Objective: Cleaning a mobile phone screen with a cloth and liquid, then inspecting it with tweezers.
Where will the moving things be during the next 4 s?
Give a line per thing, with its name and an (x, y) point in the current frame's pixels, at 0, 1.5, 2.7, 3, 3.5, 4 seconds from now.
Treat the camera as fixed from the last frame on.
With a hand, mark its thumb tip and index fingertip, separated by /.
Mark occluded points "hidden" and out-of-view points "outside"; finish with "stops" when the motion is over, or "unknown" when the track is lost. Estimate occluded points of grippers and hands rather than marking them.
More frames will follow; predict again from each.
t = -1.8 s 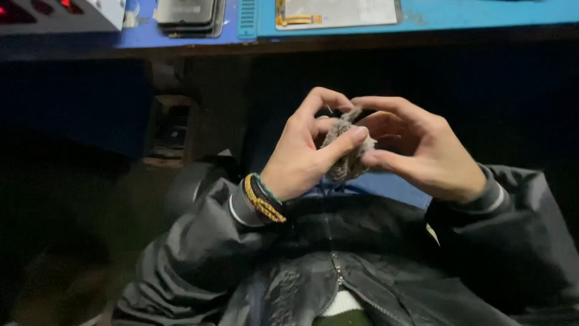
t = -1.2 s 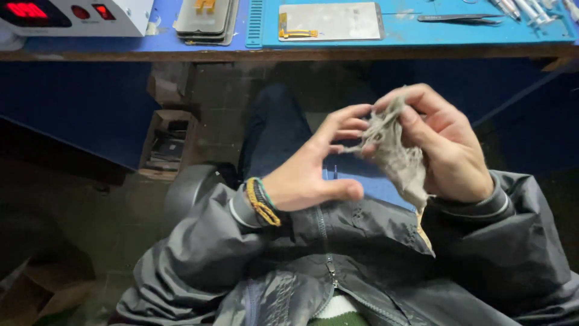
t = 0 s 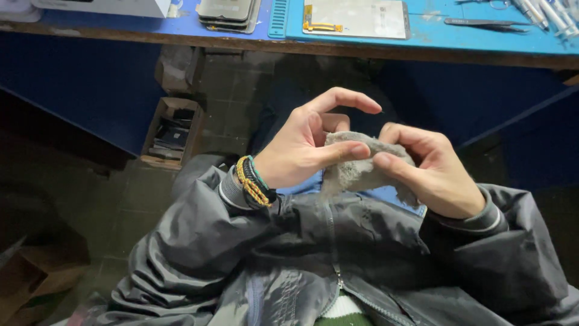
grey cleaning cloth: (364, 166) (285, 79) (229, 18) (231, 18) (233, 11) (230, 17)
clear spray bottle: hidden outside (310, 64) (304, 73) (301, 71) hidden
left hand: (366, 155)/(376, 107) (281, 75)/(294, 48) outside outside outside outside
right hand: (378, 158)/(387, 167) outside (297, 7)/(268, 41) (285, 11)/(276, 66) (285, 14)/(271, 56) unknown

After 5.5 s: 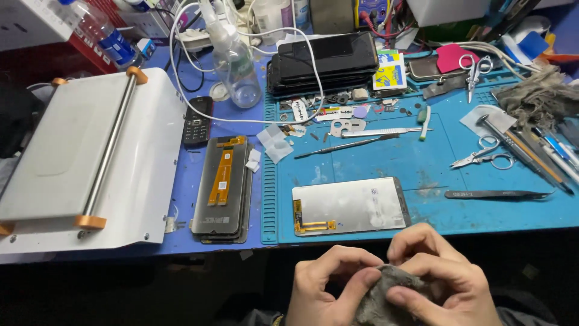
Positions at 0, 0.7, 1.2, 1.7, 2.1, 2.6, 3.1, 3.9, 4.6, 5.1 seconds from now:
grey cleaning cloth: (387, 297) (405, 279) (499, 260) (412, 229) (395, 239) (344, 233) (355, 227) (318, 241) (329, 235) (325, 228)
left hand: (373, 277)/(374, 268) (391, 294)/(388, 290) (329, 239)/(322, 222) (322, 245)/(305, 228) (289, 228)/(289, 206) (313, 245)/(291, 225) (316, 237)/(288, 219) (302, 228)/(289, 216) (313, 241)/(289, 217) (314, 237)/(290, 216)
right hand: (392, 296)/(391, 291) (399, 301)/(399, 277) (478, 265)/(472, 243) (404, 243)/(400, 223) (403, 255)/(397, 237) (367, 250)/(345, 235) (369, 250)/(351, 234) (340, 259)/(320, 243) (349, 252)/(328, 237) (347, 245)/(324, 226)

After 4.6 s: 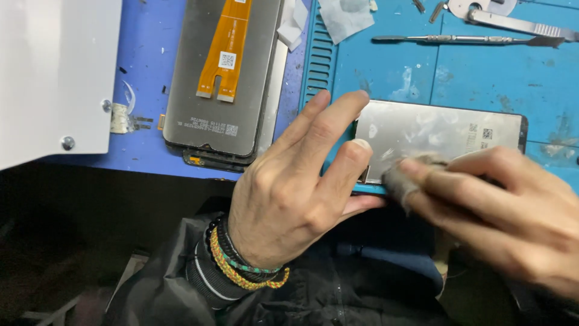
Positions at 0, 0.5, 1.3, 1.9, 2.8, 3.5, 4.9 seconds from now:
grey cleaning cloth: (403, 179) (399, 166) (398, 150) (380, 118) (373, 104) (400, 104) (399, 118)
left hand: (381, 191)/(358, 150) (392, 191)/(361, 151) (393, 190)/(363, 144) (384, 189)/(360, 149) (388, 184)/(364, 154) (382, 190)/(363, 155) (377, 184)/(354, 154)
right hand: (433, 215)/(406, 185) (431, 203)/(403, 165) (426, 191)/(403, 163) (417, 167)/(388, 139) (403, 146)/(377, 115) (419, 160)/(390, 117) (414, 163)/(390, 126)

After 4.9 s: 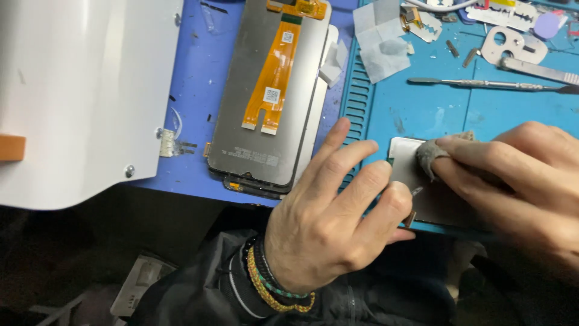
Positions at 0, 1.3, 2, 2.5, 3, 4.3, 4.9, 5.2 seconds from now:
grey cleaning cloth: (434, 154) (434, 149) (472, 175) (434, 197) (423, 189) (489, 217) (498, 217) (502, 216)
left hand: (414, 218)/(397, 190) (411, 227)/(402, 191) (424, 226)/(405, 191) (419, 228)/(405, 191) (410, 227)/(399, 190) (418, 224)/(404, 191) (423, 227)/(406, 190) (424, 226)/(404, 187)
right hand: (446, 198)/(426, 162) (463, 197)/(434, 156) (486, 218)/(462, 185) (456, 242)/(438, 212) (458, 235)/(431, 196) (494, 256)/(479, 228) (516, 261)/(486, 232) (520, 259)/(492, 227)

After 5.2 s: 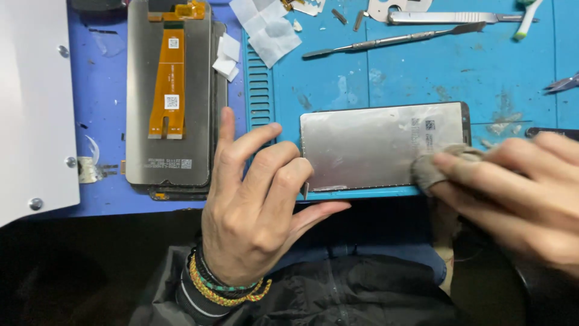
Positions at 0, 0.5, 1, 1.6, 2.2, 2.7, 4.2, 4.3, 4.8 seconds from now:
grey cleaning cloth: (432, 169) (387, 143) (383, 124) (370, 117) (404, 115) (449, 111) (402, 140) (422, 150) (405, 169)
left hand: (348, 196)/(312, 164) (344, 198)/(311, 165) (343, 194)/(310, 163) (343, 195)/(308, 162) (346, 202)/(310, 165) (313, 164)/(307, 140) (405, 209)/(374, 97) (404, 208)/(375, 96) (401, 213)/(373, 105)
right hand: (457, 207)/(422, 182) (428, 178)/(401, 152) (425, 156)/(397, 133) (411, 148)/(386, 126) (443, 152)/(413, 121) (458, 156)/(441, 135) (431, 175)/(409, 149) (450, 187)/(420, 160) (431, 197)/(405, 173)

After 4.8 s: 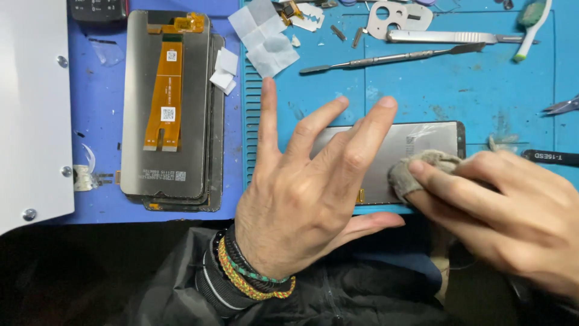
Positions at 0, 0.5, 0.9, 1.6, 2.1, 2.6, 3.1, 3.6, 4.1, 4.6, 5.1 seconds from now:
grey cleaning cloth: (412, 176) (412, 177) (438, 140) (437, 140) (393, 129) (416, 129) (432, 131) (403, 138) (415, 139) (422, 153) (435, 168)
left hand: (409, 221)/(384, 111) (410, 221)/(384, 112) (416, 223)/(386, 113) (415, 224)/(387, 110) (420, 226)/(384, 95) (417, 215)/(401, 91) (427, 232)/(398, 98) (414, 226)/(387, 104) (405, 235)/(375, 113) (406, 230)/(374, 114) (406, 225)/(373, 111)
right hand: (439, 204)/(412, 180) (443, 199)/(416, 175) (468, 196)/(433, 165) (457, 187)/(429, 153) (420, 172)/(395, 138) (434, 171)/(422, 145) (440, 174)/(426, 144) (435, 184)/(412, 151) (451, 193)/(421, 152) (456, 205)/(422, 167) (466, 214)/(424, 181)

